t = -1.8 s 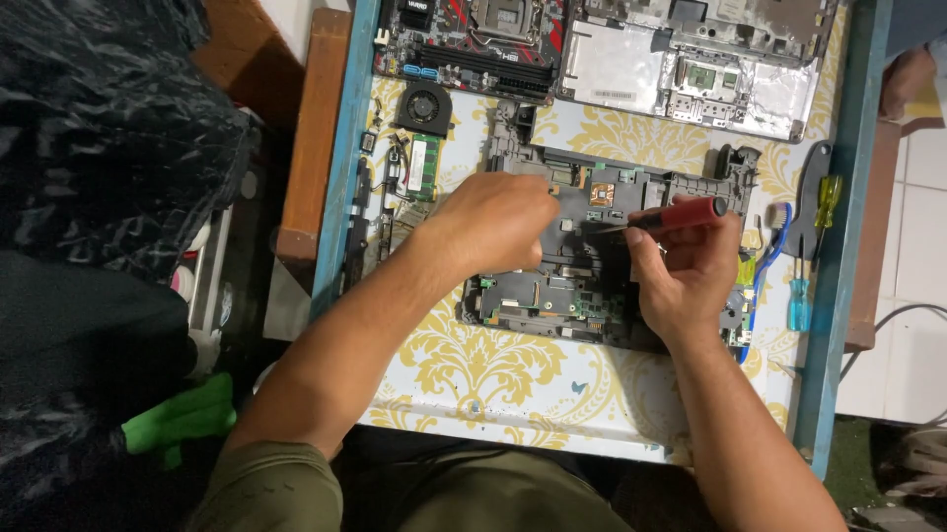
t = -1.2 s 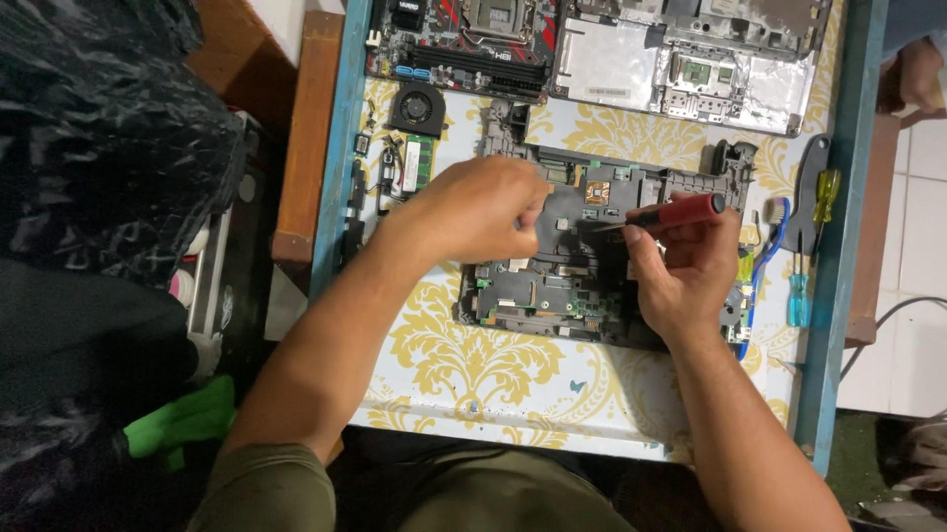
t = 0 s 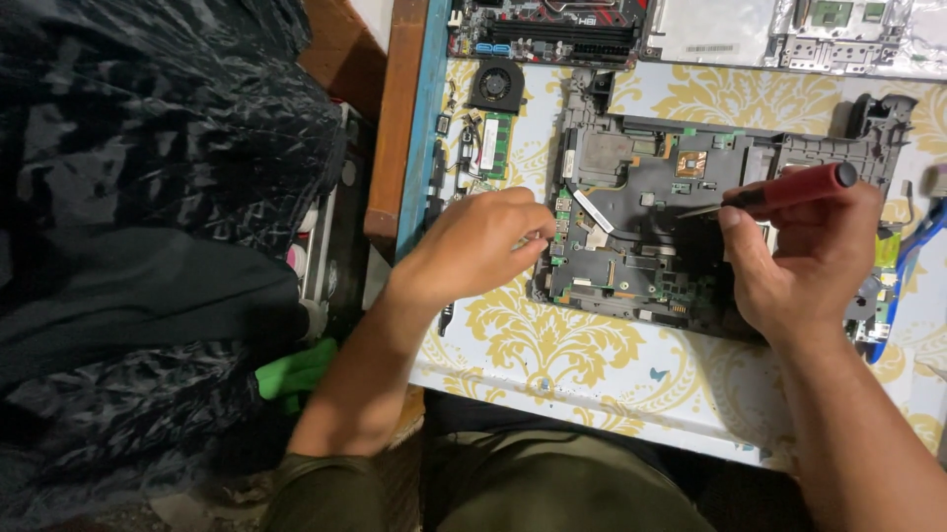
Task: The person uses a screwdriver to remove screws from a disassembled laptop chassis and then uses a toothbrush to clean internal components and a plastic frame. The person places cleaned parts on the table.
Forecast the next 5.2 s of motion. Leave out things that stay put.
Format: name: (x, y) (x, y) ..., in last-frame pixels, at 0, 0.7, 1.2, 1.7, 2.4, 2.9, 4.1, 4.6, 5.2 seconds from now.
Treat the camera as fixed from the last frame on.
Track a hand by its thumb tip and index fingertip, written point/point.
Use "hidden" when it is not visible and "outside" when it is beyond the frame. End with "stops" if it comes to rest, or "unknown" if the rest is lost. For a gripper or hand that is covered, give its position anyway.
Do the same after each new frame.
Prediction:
red-handled screwdriver: (772, 194) (775, 197) (778, 208) (768, 213) (765, 215) stops
left hand: (538, 241)/(541, 240) (510, 213)/(516, 217) (520, 244)/(518, 240) (566, 251)/(535, 271) (448, 168)/(457, 167) (472, 206)/(465, 208) (532, 233)/(533, 239) (549, 234)/(538, 238) (471, 156)/(472, 156)
right hand: (734, 207)/(799, 187) (735, 212)/(808, 191) (731, 212)/(813, 176) (730, 219)/(798, 182) (725, 223)/(793, 184) stops

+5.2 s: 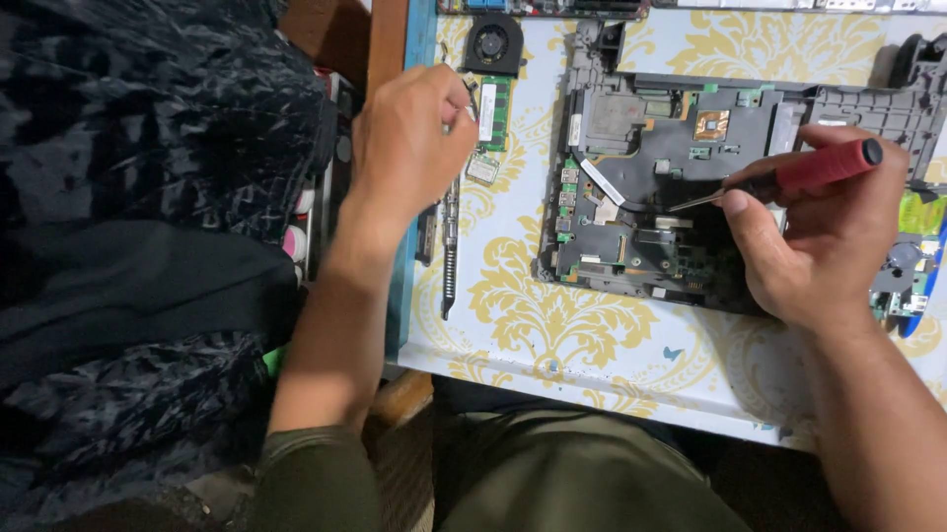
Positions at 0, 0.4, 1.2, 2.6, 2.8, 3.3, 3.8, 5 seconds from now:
left hand: (456, 120)/(456, 121) (431, 88)/(437, 99) (443, 111)/(444, 121) (450, 92)/(463, 83) (445, 91)/(464, 79) (439, 88)/(465, 85) (433, 87)/(463, 78) (436, 97)/(451, 111)
right hand: (733, 189)/(811, 141) (738, 188)/(813, 139) (736, 188)/(810, 139) (733, 193)/(805, 141) (731, 192)/(801, 140) (728, 191)/(800, 141) (726, 193)/(795, 141) (726, 195)/(791, 145)

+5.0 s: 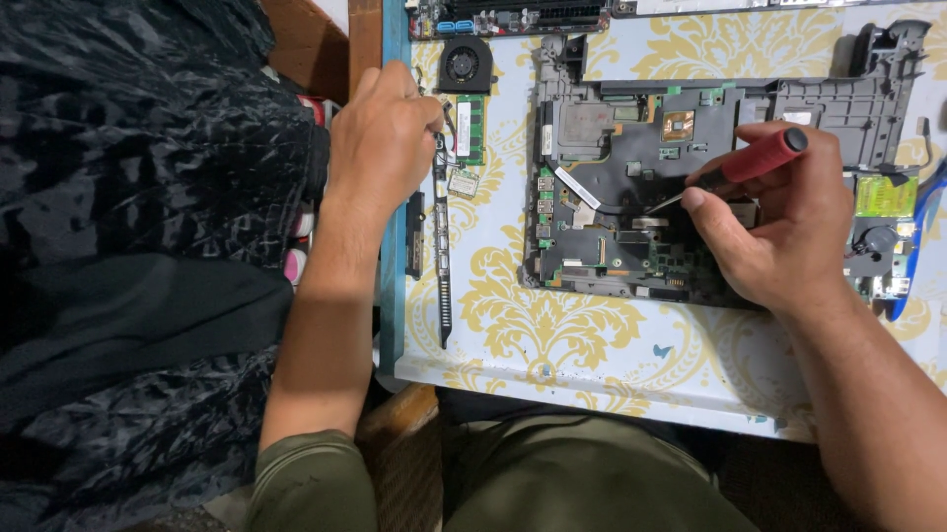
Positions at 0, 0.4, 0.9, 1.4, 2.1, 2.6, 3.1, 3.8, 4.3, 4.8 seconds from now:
red-handled screwdriver: (728, 173) (729, 172) (749, 167) (685, 200) (651, 220) (625, 236) (623, 233) (668, 224) (672, 224) (638, 231)
left hand: (413, 116)/(430, 128) (413, 112)/(431, 104) (600, 227)/(605, 213) (595, 230)/(602, 215) (614, 254)/(666, 224) (667, 253)/(599, 237) (661, 251)/(611, 230) (652, 246)/(682, 188) (656, 232)/(689, 175) (639, 252)/(672, 188)
right hand: (693, 190)/(749, 138) (694, 191)/(752, 137) (703, 186)/(781, 136) (650, 225)/(704, 165) (638, 247)/(634, 254) (636, 242)/(616, 220) (623, 246)/(618, 215) (637, 248)/(643, 237) (643, 249)/(661, 233) (636, 243)/(633, 207)

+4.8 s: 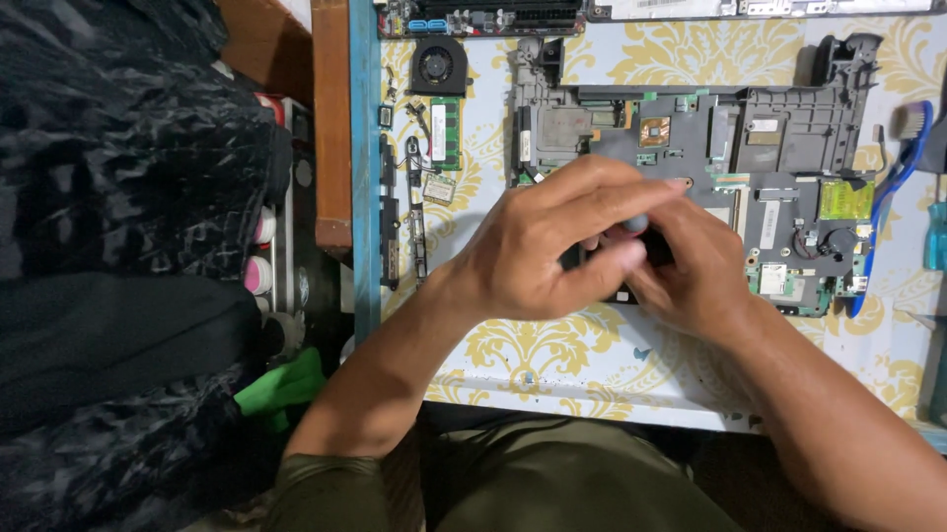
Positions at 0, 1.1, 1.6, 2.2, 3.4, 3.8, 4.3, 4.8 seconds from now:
red-handled screwdriver: (630, 226) (704, 167) (721, 162) (708, 161) (691, 160) (632, 200) (599, 190) (596, 183)
left hand: (637, 247)/(670, 183) (597, 242)/(600, 219) (577, 214)/(576, 215) (353, 116)/(366, 135) (370, 114)/(378, 135) (550, 192)/(548, 182) (548, 190)/(571, 181) (547, 190)/(569, 148)
right hand: (625, 238)/(621, 202) (642, 211)/(683, 164) (659, 202)/(704, 165) (650, 207)/(701, 171) (645, 209)/(691, 166) (595, 235)/(621, 207) (576, 225)/(594, 204) (571, 225)/(592, 194)

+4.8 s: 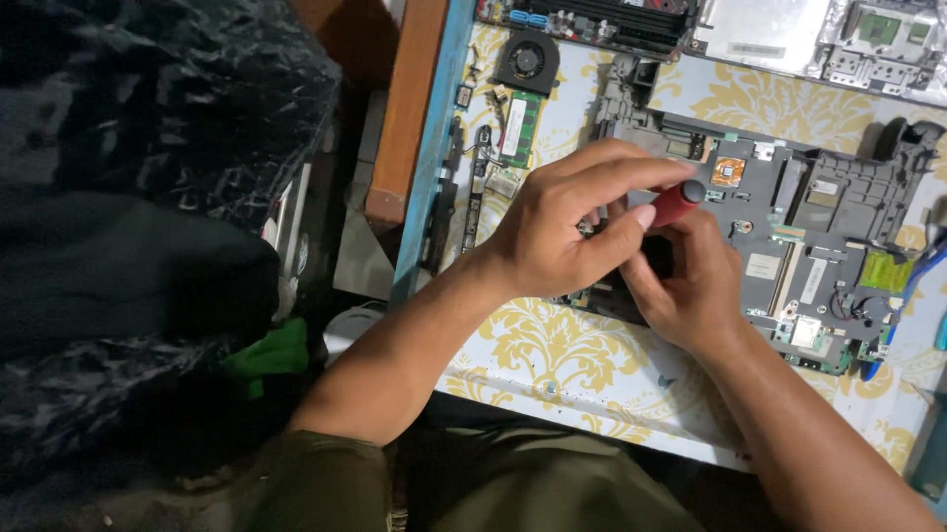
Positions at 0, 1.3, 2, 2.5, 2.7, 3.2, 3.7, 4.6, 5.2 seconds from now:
red-handled screwdriver: (664, 208) (652, 257) (661, 227) (669, 235) (658, 234) (649, 242) (671, 239) (643, 234) (687, 202)
left hand: (649, 206)/(685, 169) (703, 278)/(697, 234) (687, 237)/(736, 188) (679, 245)/(694, 210) (683, 250)/(708, 201) (686, 259)/(680, 216) (684, 256)/(712, 213) (680, 282)/(702, 184) (632, 194)/(653, 180)
right hand: (629, 245)/(658, 218) (620, 270)/(619, 241) (624, 253)/(630, 238) (630, 255)/(635, 247) (629, 253)/(640, 241) (621, 258)/(638, 220) (634, 255)/(641, 236) (618, 263)/(632, 242) (638, 240)/(669, 193)

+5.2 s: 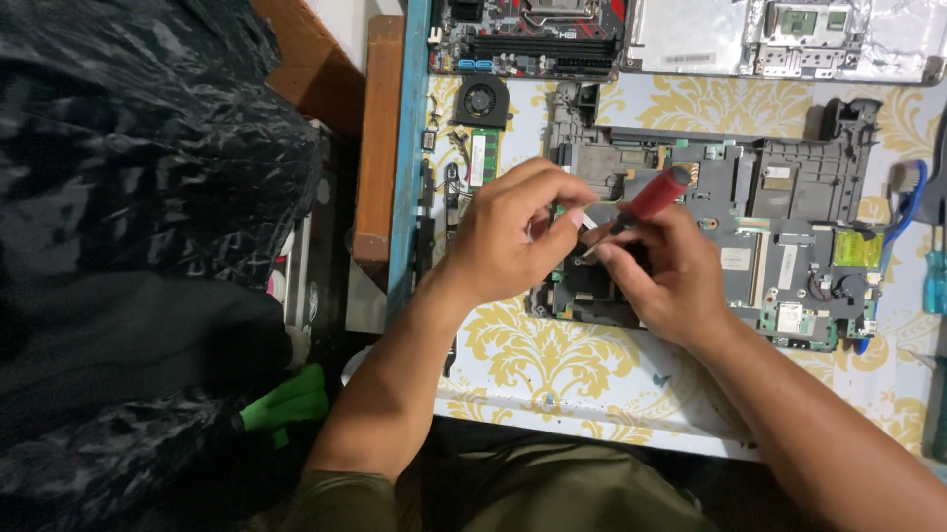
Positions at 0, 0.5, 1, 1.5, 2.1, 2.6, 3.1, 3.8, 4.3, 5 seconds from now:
red-handled screwdriver: (641, 208) (677, 189) (664, 190) (656, 195) (653, 196) (616, 202) (625, 198) (596, 208) (572, 217) (574, 212)
left hand: (578, 210)/(594, 195) (588, 248)/(594, 245) (498, 178)/(504, 184) (429, 133)/(430, 152) (522, 205)/(538, 190) (564, 206)/(582, 194) (573, 206)/(600, 160) (605, 226)/(639, 180) (615, 234)/(614, 163) (599, 221)/(574, 192)
right hand: (603, 250)/(622, 203) (626, 230)/(662, 187) (621, 228)/(656, 186) (615, 238)/(649, 198) (611, 240)/(641, 200) (588, 231)/(610, 207) (598, 225)/(621, 199) (599, 229)/(596, 223) (584, 226)/(571, 230) (579, 225)/(576, 205)

